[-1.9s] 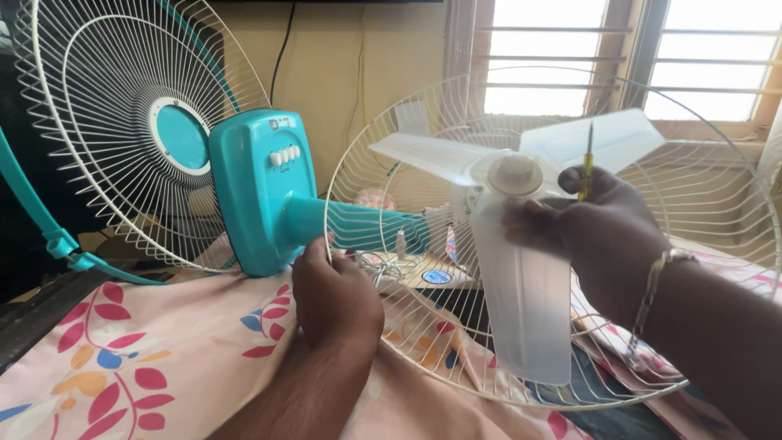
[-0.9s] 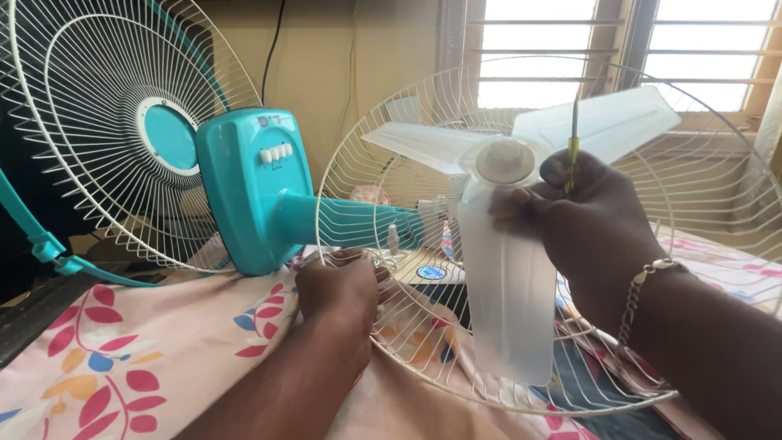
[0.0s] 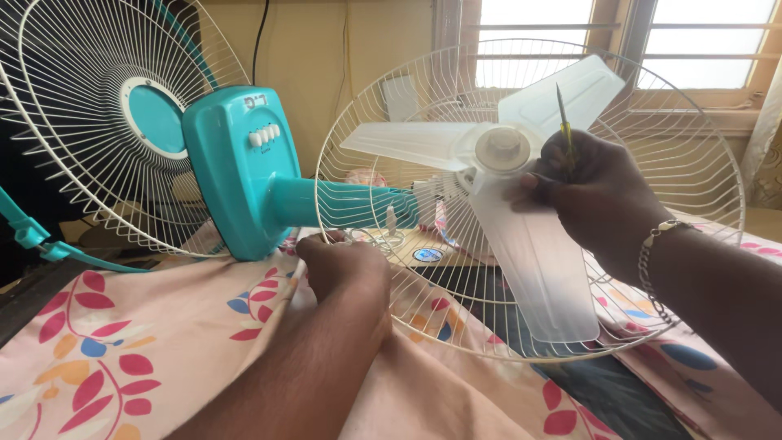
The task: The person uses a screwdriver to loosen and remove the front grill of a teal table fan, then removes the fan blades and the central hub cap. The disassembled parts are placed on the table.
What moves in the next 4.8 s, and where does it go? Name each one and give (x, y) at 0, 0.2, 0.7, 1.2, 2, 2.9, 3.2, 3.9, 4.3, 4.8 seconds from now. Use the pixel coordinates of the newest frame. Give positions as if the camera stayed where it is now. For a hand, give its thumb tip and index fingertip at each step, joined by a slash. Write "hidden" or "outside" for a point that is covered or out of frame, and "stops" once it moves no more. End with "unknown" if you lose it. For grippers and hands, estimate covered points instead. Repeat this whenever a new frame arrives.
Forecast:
yellow screwdriver: (566, 131) (576, 138) (598, 157) (593, 174) (577, 171) (570, 154) (575, 148) (666, 232) (728, 289) (728, 289)
left hand: (353, 253)/(333, 243) (352, 254)/(331, 246) (372, 242)/(358, 239) (369, 239)/(358, 236) (377, 243)/(362, 236) (362, 245)/(352, 242) (350, 254)/(334, 239) (348, 255)/(342, 229) (350, 254)/(342, 229) (344, 257)/(343, 233)
right hand: (530, 180)/(542, 176) (532, 177)/(544, 173) (525, 195)/(540, 178) (525, 188)/(530, 191) (513, 206)/(521, 193) (493, 184)/(512, 188) (478, 186)/(534, 172) (563, 172)/(591, 172) (568, 171)/(592, 177) (568, 171)/(587, 186)

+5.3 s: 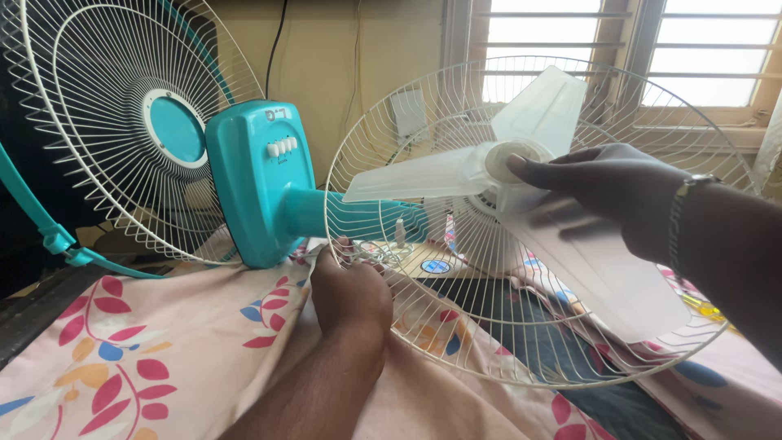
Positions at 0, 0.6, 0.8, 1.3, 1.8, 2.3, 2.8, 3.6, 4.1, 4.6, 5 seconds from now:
translucent white fan blades: (511, 181) (515, 179) (509, 175) (521, 183) (514, 181) (514, 186) (510, 192) (511, 190) (503, 186) (493, 185) (502, 188)
left hand: (357, 265)/(355, 242) (408, 150)/(366, 110) (454, 153)/(425, 155) (457, 155)/(443, 162) (448, 173)/(435, 184) (453, 185)/(429, 199) (460, 213)/(406, 205) (485, 247)/(415, 202) (492, 255)/(415, 180) (467, 239)/(424, 181) (469, 243)/(425, 184)
right hand: (514, 167)/(528, 194) (531, 194)/(554, 202) (541, 191)/(561, 206) (555, 204)/(567, 219) (556, 192)/(568, 212) (555, 191)/(569, 178) (573, 218)/(626, 186) (576, 260)/(628, 181) (496, 184)/(527, 165) (499, 179)/(510, 173) (514, 178)/(495, 156)

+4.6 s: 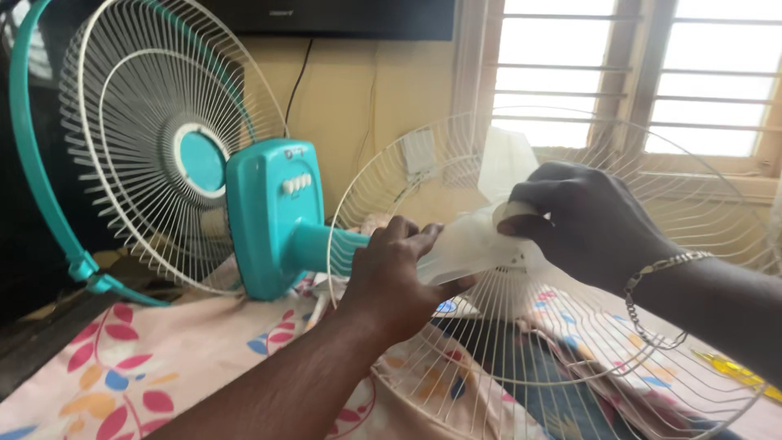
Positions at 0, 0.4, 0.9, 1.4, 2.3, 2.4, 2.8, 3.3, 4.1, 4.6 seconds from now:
round white hub cap: (513, 216) (512, 219) (509, 209) (506, 222) (497, 221) (499, 220) (505, 214) (504, 218) (504, 220) (511, 219)
left hand: (473, 284)/(432, 225) (476, 287)/(433, 227) (495, 293)/(431, 230) (487, 297)/(426, 233) (486, 294)/(423, 231) (486, 294)/(423, 229) (485, 294)/(420, 230) (487, 295)/(423, 230) (486, 299)/(422, 240) (490, 300)/(423, 238)
right hand: (505, 226)/(515, 220) (518, 227)/(500, 205) (492, 206)/(528, 202) (498, 225)/(517, 204) (517, 211)/(516, 203) (512, 211)/(522, 207) (499, 218)/(537, 195) (513, 221)/(526, 200) (515, 223)/(524, 203) (507, 217)/(534, 191)

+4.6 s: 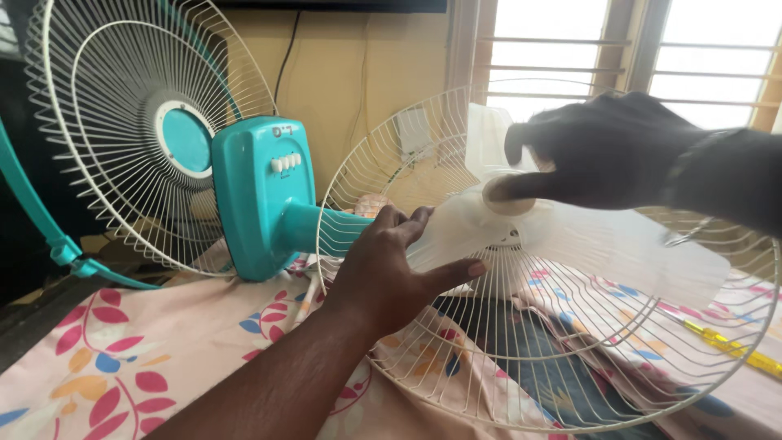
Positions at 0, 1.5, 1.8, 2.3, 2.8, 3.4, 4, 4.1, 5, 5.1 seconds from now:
round white hub cap: (508, 193) (504, 192) (507, 194) (507, 192) (505, 189) (507, 187) (504, 194) (508, 194) (594, 139) (641, 164)
right hand: (503, 193)/(530, 168) (519, 203)/(510, 173) (517, 185)/(504, 163) (512, 208)/(478, 158) (504, 204)/(493, 160) (506, 211)/(481, 166) (521, 203)/(515, 160) (503, 205)/(477, 158) (585, 136)/(587, 120) (621, 155)/(617, 139)

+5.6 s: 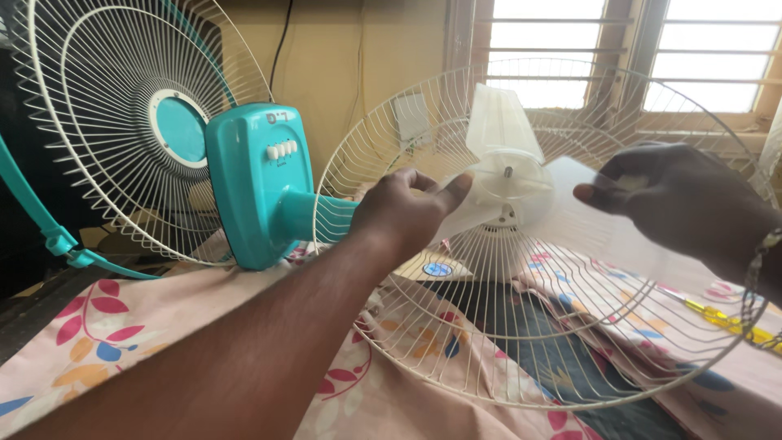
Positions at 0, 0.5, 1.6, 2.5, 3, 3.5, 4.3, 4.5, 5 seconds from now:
translucent white fan blades: (507, 183) (499, 170) (495, 168) (499, 186) (511, 183) (514, 181) (512, 169) (511, 143) (529, 54)
round white hub cap: (631, 183) (627, 165) (623, 166) (596, 167) hidden hidden hidden hidden hidden
left hand: (469, 183)/(430, 195) (457, 167)/(428, 179) (444, 161)/(416, 178) (465, 179)/(428, 173) (539, 304)/(552, 264) (536, 307)/(538, 253) (535, 309)/(539, 255) (531, 308)/(534, 256) (525, 306)/(530, 251)
right hand: (578, 196)/(604, 200) (585, 175)/(597, 175) (578, 169)/(587, 166) (554, 183)/(565, 184) (557, 176)/(570, 183) (564, 171)/(576, 178) (573, 162)/(587, 176) (571, 154)/(577, 163) (615, 66)/(618, 91)

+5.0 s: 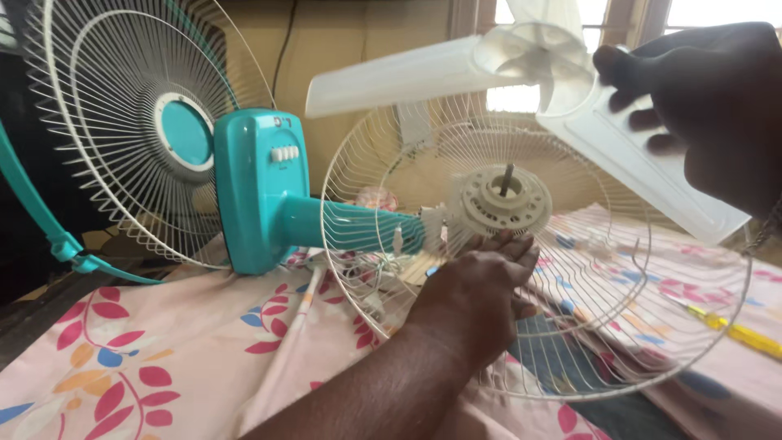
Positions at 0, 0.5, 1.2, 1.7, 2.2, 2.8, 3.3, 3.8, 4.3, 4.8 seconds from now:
translucent white fan blades: (533, 59) (563, 76) (524, 148) (439, 135) (266, 104) (133, 131) (161, 168) (189, 225) (180, 227) (180, 227)
round white hub cap: hidden hidden (643, 163) (663, 163) hidden hidden hidden hidden (469, 274) (296, 247)
left hand: (531, 309)/(535, 254) (536, 302)/(535, 251) (513, 161)/(441, 104) (432, 145)/(375, 148) (284, 130)/(207, 136) (167, 162)/(91, 151) (165, 192)/(121, 183) (156, 211)/(91, 179) (497, 283)/(473, 245) (300, 240)/(285, 235)
right hand: (619, 70)/(621, 94) (632, 82)/(630, 120) (579, 147)/(587, 163) (600, 155)/(606, 156) (565, 219)/(574, 231) (545, 234)/(555, 235) (542, 250)/(553, 252) (548, 247)/(549, 253) (464, 306)/(480, 238) (532, 271)/(530, 235)

